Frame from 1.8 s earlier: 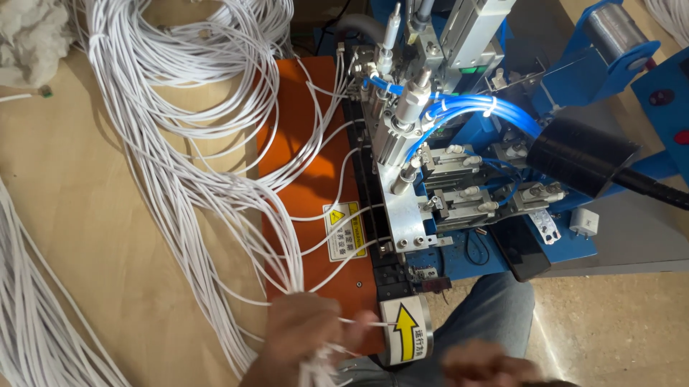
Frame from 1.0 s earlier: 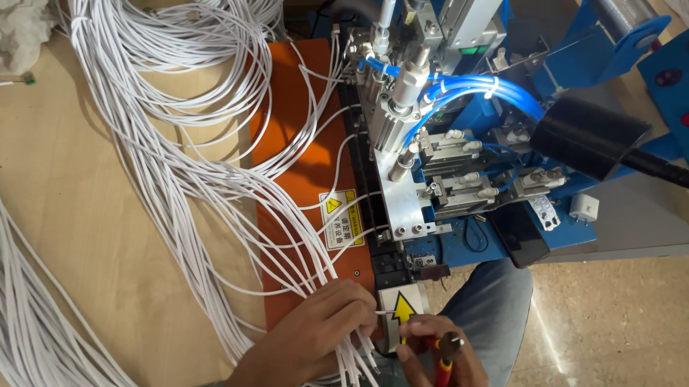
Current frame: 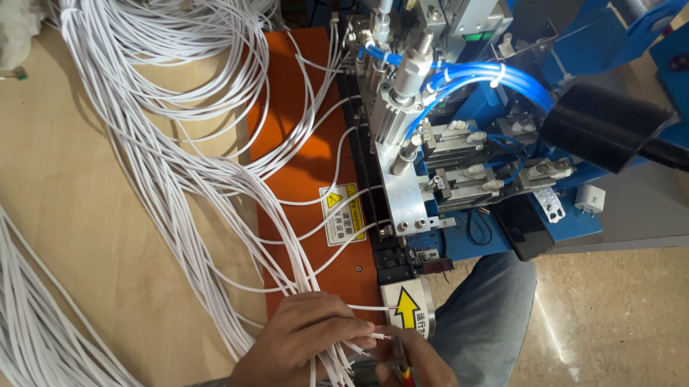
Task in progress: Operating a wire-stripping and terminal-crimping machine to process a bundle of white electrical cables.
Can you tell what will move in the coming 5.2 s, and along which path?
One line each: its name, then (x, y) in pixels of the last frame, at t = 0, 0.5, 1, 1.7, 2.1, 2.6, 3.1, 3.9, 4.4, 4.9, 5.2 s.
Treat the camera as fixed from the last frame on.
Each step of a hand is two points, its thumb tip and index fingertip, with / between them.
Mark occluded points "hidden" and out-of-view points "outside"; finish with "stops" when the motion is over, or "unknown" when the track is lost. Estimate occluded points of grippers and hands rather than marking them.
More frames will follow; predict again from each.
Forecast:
red and yellow wire cutters: (403, 365) (397, 365) (399, 364) (401, 368) (400, 370) (398, 373) (399, 375) (399, 372) (396, 368) (453, 368) (446, 359)
left hand: (358, 353)/(365, 327) (362, 348)/(373, 330) (363, 348)/(372, 324) (361, 348)/(372, 325) (358, 353)/(370, 329) (353, 362)/(370, 340) (341, 365)/(364, 350) (361, 364)/(367, 345) (365, 351)/(351, 344) (383, 351)/(378, 325) (369, 348)/(379, 328)
right hand: (387, 356)/(384, 328) (372, 347)/(381, 320) (375, 348)/(382, 315) (381, 352)/(385, 314) (379, 354)/(384, 319) (383, 355)/(384, 323) (381, 354)/(384, 321) (378, 348)/(386, 325) (401, 364)/(395, 354) (408, 361)/(419, 342) (409, 345)/(414, 330)

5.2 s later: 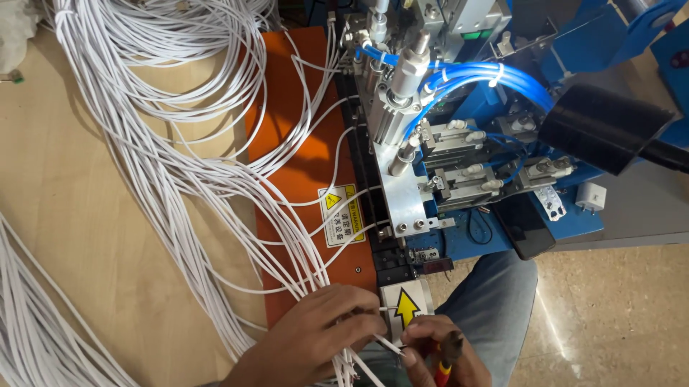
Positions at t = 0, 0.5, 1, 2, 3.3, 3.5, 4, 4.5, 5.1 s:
red and yellow wire cutters: (447, 358) (406, 365) (401, 363) (408, 365) (406, 383) (414, 377) (467, 366) (430, 386) (452, 355)
left hand: (368, 347)/(377, 328) (376, 347)/(382, 323) (377, 349)/(383, 323) (379, 356)/(379, 331) (356, 372)/(370, 358) (371, 376)/(380, 358) (377, 340)/(351, 348) (377, 351)/(381, 332) (381, 347)/(367, 332)
right hand: (409, 344)/(415, 329) (384, 361)/(389, 341) (375, 353)/(381, 326) (386, 346)/(388, 313) (394, 353)/(386, 320) (394, 357)/(390, 324) (442, 368)/(437, 351) (394, 365)/(400, 344) (426, 332)/(432, 322)

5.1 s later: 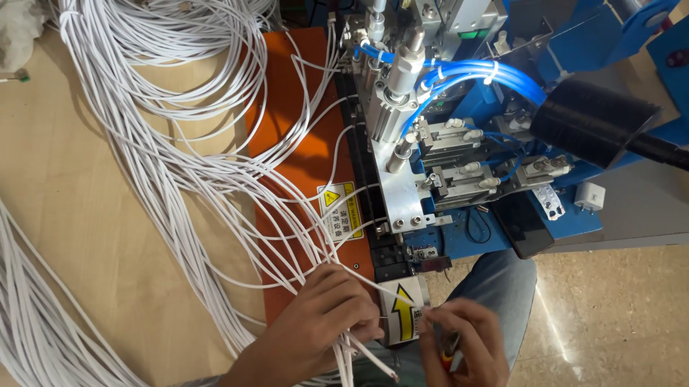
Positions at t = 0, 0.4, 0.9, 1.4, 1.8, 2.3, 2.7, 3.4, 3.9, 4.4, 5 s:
red and yellow wire cutters: (448, 350) (394, 372) (440, 336) (417, 365) (406, 350) (407, 358) (408, 356) (412, 360) (412, 364) (408, 367) (556, 360)
bundle of white cables: (299, 239) (303, 236) (300, 238) (286, 234) (290, 233) (293, 236) (295, 234) (296, 234) (292, 236) (285, 243) (284, 242)
left hand: (377, 340)/(363, 325) (366, 340)/(376, 294) (368, 336)/(376, 315) (368, 323)/(370, 298) (366, 331)/(379, 295) (374, 337)/(376, 306) (372, 340)/(377, 307) (369, 344)/(373, 314) (362, 349)/(371, 321) (375, 368)/(364, 334) (372, 339)/(341, 343)
right hand: (422, 327)/(428, 318) (357, 347)/(367, 333) (411, 333)/(406, 321) (386, 367)/(391, 332) (396, 339)/(393, 310) (390, 341)/(398, 298) (387, 338)/(395, 296) (386, 343)/(399, 306) (388, 350)/(394, 307) (390, 350)/(393, 332) (473, 361)/(495, 358)

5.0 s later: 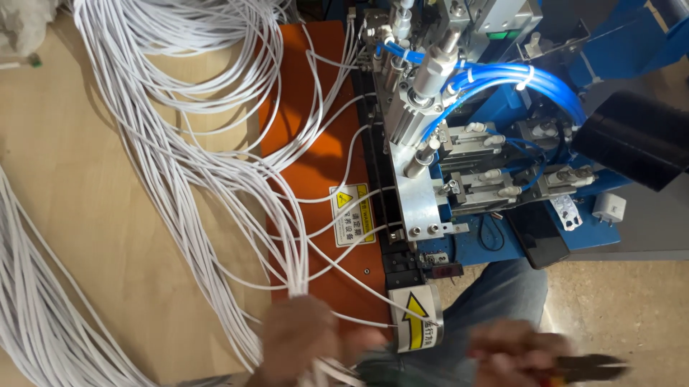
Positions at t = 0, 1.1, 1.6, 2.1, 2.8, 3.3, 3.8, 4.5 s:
red and yellow wire cutters: (565, 373) (425, 375) (441, 367) (459, 381) outside outside outside outside
bundle of white cables: (291, 243) (298, 241) (300, 240) (300, 242) (271, 246) (283, 252) stops
left hand: (379, 345)/(347, 348) (357, 350)/(366, 329) (361, 347)/(368, 313) (358, 353)/(370, 315) (358, 375)/(355, 354) (372, 384)/(379, 368) (384, 375)/(393, 353) (380, 371)/(396, 352)
right hand: (479, 370)/(502, 367) (383, 353)/(397, 347) (405, 345)/(416, 341) (421, 344)/(439, 339) outside outside/(409, 369) outside/(393, 360) (401, 371)/(400, 332)

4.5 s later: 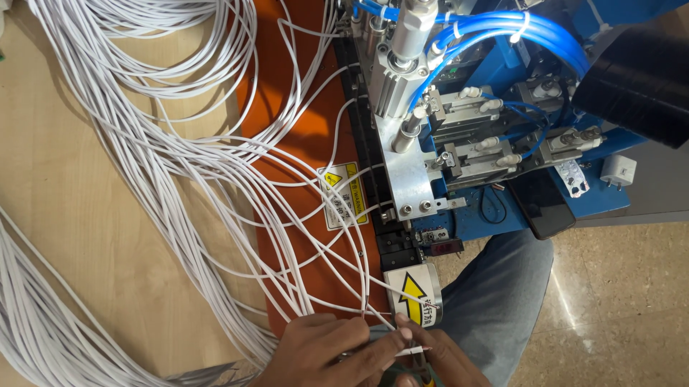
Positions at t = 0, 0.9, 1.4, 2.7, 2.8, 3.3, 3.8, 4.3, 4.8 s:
red and yellow wire cutters: (424, 374) (424, 378) (427, 381) (511, 370) (453, 374) (472, 364) (493, 353) (457, 359) (419, 367)
left hand: (382, 358)/(398, 339) (396, 373)/(390, 352) (396, 382)/(382, 360) (405, 345)/(363, 354) (404, 344)/(370, 348) (386, 349)/(382, 315) (365, 338)/(363, 319) (356, 327)/(349, 313) (368, 351)/(382, 313)
right hand: (406, 354)/(404, 315) (400, 355)/(406, 320) (401, 357)/(409, 325) (463, 349)/(469, 348) (439, 369)/(439, 348) (426, 380)/(430, 364) (465, 327)/(469, 318) (509, 372)/(451, 316) (401, 357)/(411, 308)

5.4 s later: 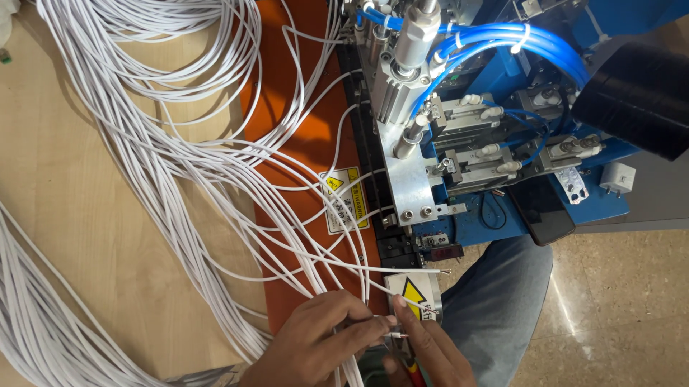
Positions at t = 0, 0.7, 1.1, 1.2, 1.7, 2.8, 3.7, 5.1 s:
red and yellow wire cutters: (410, 364) (411, 372) (408, 372) (410, 372) (407, 371) (402, 380) hidden (456, 336)
bundle of white cables: (289, 234) (289, 238) (288, 238) (288, 238) (289, 237) (286, 240) (268, 242) (294, 229)
left hand: (373, 347)/(388, 322) (379, 359)/(377, 335) (381, 356)/(374, 335) (382, 358)/(375, 337) (381, 359)/(374, 337) (364, 379)/(363, 361) (378, 336)/(349, 346) (366, 318)/(359, 298)
right hand: (387, 350)/(401, 299) (388, 357)/(397, 309) (379, 357)/(392, 308) (380, 356)/(393, 307) (380, 358)/(393, 309) (384, 362)/(391, 322) (425, 363)/(422, 326) (475, 353)/(442, 282)

